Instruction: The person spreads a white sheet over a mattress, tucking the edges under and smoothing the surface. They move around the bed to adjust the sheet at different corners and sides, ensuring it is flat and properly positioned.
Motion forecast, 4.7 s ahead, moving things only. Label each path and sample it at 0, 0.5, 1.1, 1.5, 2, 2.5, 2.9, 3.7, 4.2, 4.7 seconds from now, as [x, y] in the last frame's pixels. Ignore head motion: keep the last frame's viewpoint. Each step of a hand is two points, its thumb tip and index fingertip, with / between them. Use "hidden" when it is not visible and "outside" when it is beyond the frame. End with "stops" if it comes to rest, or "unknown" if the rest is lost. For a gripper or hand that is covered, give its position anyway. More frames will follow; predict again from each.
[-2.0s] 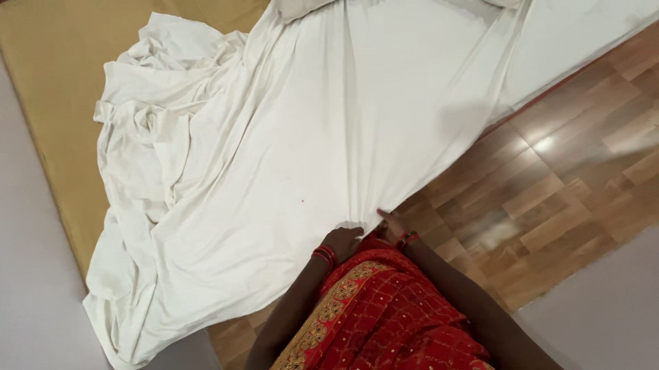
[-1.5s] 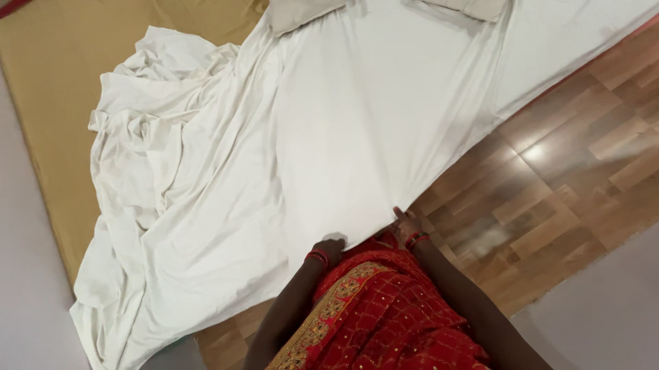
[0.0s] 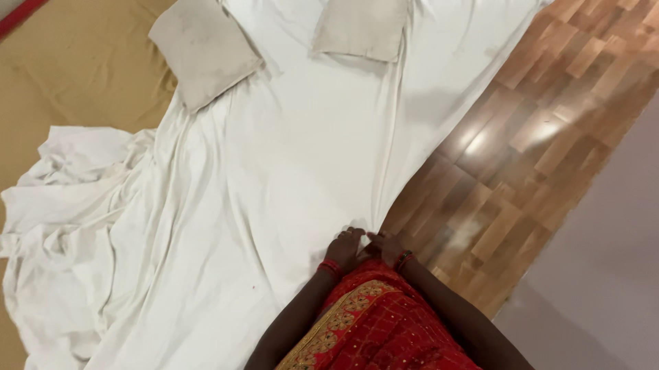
white bed sheet: [288, 175] [290, 151] [297, 127] [305, 113] [316, 111] [330, 95] [338, 88] [351, 93] [343, 94] [348, 73]
left hand: [367, 254]/[360, 236] [367, 220]/[369, 217] [365, 220]/[358, 210] [385, 192]/[383, 180] [388, 173]/[389, 172] [395, 163]/[393, 163] [417, 158]/[409, 148] [455, 126]/[450, 125] [473, 117]/[463, 100] [474, 90]/[472, 86]
right hand: [369, 232]/[369, 237] [372, 211]/[374, 213] [385, 176]/[387, 181] [389, 181]/[388, 185] [401, 138]/[407, 146] [431, 111]/[434, 115] [435, 115]/[437, 124] [456, 100]/[452, 104] [477, 93]/[475, 100] [478, 68]/[475, 79]

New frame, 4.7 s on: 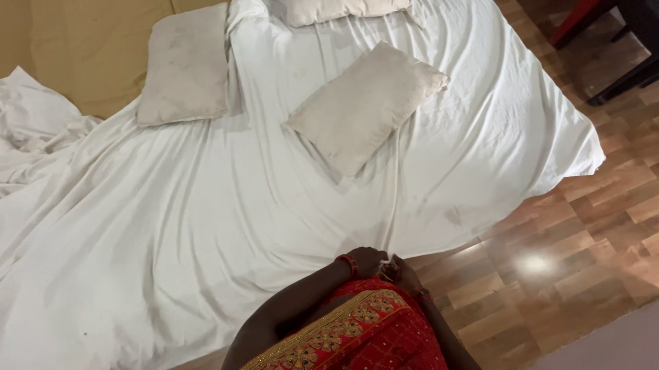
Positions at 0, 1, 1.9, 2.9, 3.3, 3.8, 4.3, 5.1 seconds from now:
white bed sheet: [268, 185] [295, 156] [331, 163] [359, 163] [366, 166] [379, 156] [476, 110] [511, 60]
left hand: [379, 268]/[384, 260] [416, 246]/[418, 232] [472, 232]/[471, 213] [488, 227]/[490, 215] [513, 220]/[510, 209] [508, 221]/[510, 216] [545, 200]/[540, 191] [587, 171]/[582, 154]
right hand: [393, 250]/[384, 259] [418, 234]/[411, 240] [468, 214]/[468, 222] [512, 203]/[512, 210] [508, 213]/[504, 217] [523, 198]/[524, 204] [532, 195]/[538, 201] [575, 161]/[573, 167]

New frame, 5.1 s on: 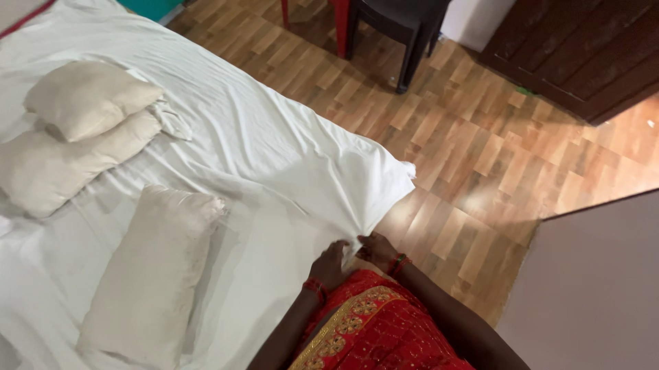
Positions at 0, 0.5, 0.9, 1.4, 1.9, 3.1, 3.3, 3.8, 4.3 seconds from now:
white bed sheet: [232, 190] [227, 172] [251, 172] [267, 159] [281, 150] [292, 159] [285, 158] [280, 137] [270, 132]
left hand: [357, 265]/[347, 245] [347, 247]/[349, 238] [358, 242]/[354, 241] [388, 217]/[383, 211] [382, 221]/[378, 216] [405, 203]/[403, 199] [415, 194]/[405, 183] [408, 172]/[407, 169] [385, 186]/[380, 184]
right hand: [358, 235]/[362, 238] [353, 232]/[355, 234] [381, 201]/[385, 206] [384, 207]/[389, 209] [393, 183]/[397, 187] [408, 169]/[408, 171] [406, 176]/[411, 182] [414, 150]/[413, 152] [410, 143]/[413, 144]

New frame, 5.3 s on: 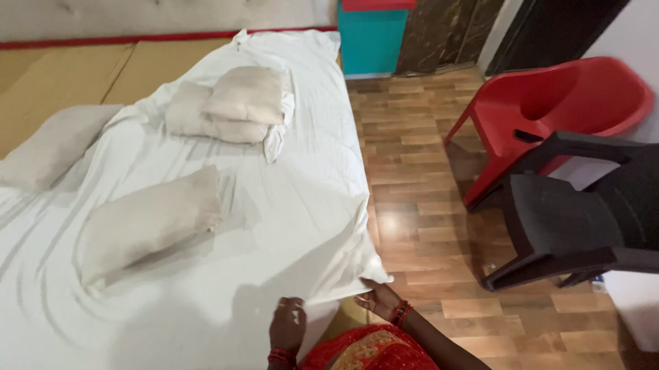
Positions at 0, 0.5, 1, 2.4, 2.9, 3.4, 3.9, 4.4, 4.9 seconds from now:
white bed sheet: [232, 221] [242, 230] [225, 259] [268, 209] [269, 231] [279, 225] [276, 213] [286, 202] [289, 198]
left hand: [302, 309]/[302, 304] [340, 320]/[359, 338] [334, 336]/[341, 340] [279, 319]/[265, 316] [360, 350]/[354, 349] [362, 335]/[357, 338] [351, 328]/[346, 328] [339, 309]/[340, 308] [349, 358]/[342, 360]
right hand: [362, 278]/[358, 280] [357, 317]/[351, 322] [358, 329]/[353, 336] [275, 228]/[268, 235] [364, 301]/[363, 308] [380, 317]/[369, 314] [378, 299]/[356, 293] [369, 284]/[346, 284] [348, 263]/[342, 268]

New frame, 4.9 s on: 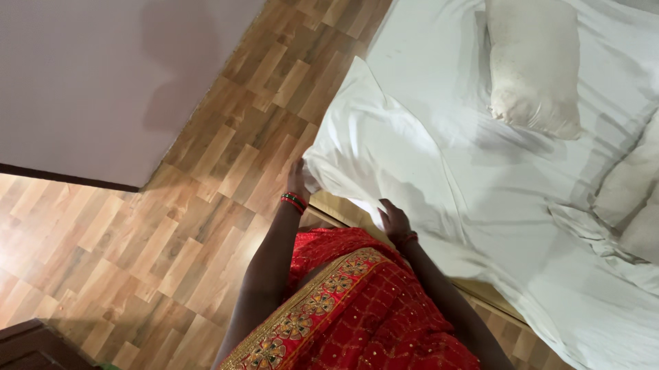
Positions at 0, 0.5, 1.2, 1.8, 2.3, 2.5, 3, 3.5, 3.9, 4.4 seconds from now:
white bed sheet: [489, 180] [500, 193] [494, 187] [517, 182] [493, 197] [490, 193] [503, 197] [528, 181] [516, 192] [518, 200]
left hand: [302, 161]/[305, 159] [342, 189]/[330, 184] [336, 165]/[320, 157] [341, 134]/[337, 120] [334, 206]/[325, 195] [370, 223]/[374, 221] [372, 197]/[367, 193] [398, 154]/[395, 143] [359, 192]/[364, 203] [416, 226]/[415, 237]
right hand: [379, 209]/[379, 202] [357, 223]/[358, 210] [401, 254]/[405, 252] [492, 218]/[472, 207] [424, 243]/[405, 242] [423, 238]/[406, 237] [422, 240]/[408, 240] [498, 245]/[485, 240] [449, 255]/[435, 254] [445, 249]/[431, 252]

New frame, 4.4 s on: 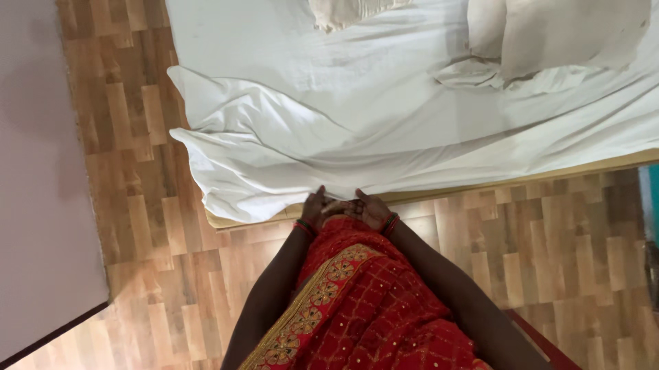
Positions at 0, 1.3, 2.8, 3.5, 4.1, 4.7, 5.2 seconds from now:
white bed sheet: [391, 98] [413, 97] [434, 71] [463, 68] [496, 41] [460, 85] [472, 95]
left hand: [322, 185]/[331, 192] [305, 160]/[287, 154] [425, 207]/[423, 193] [416, 204]/[417, 208] [431, 152]/[427, 155] [438, 188]/[434, 192] [509, 173]/[487, 161]
right hand: [360, 187]/[352, 195] [447, 155]/[429, 161] [437, 179]/[424, 183] [493, 181]/[483, 188] [570, 97]/[556, 105] [532, 154]/[525, 164] [537, 159]/[519, 173]

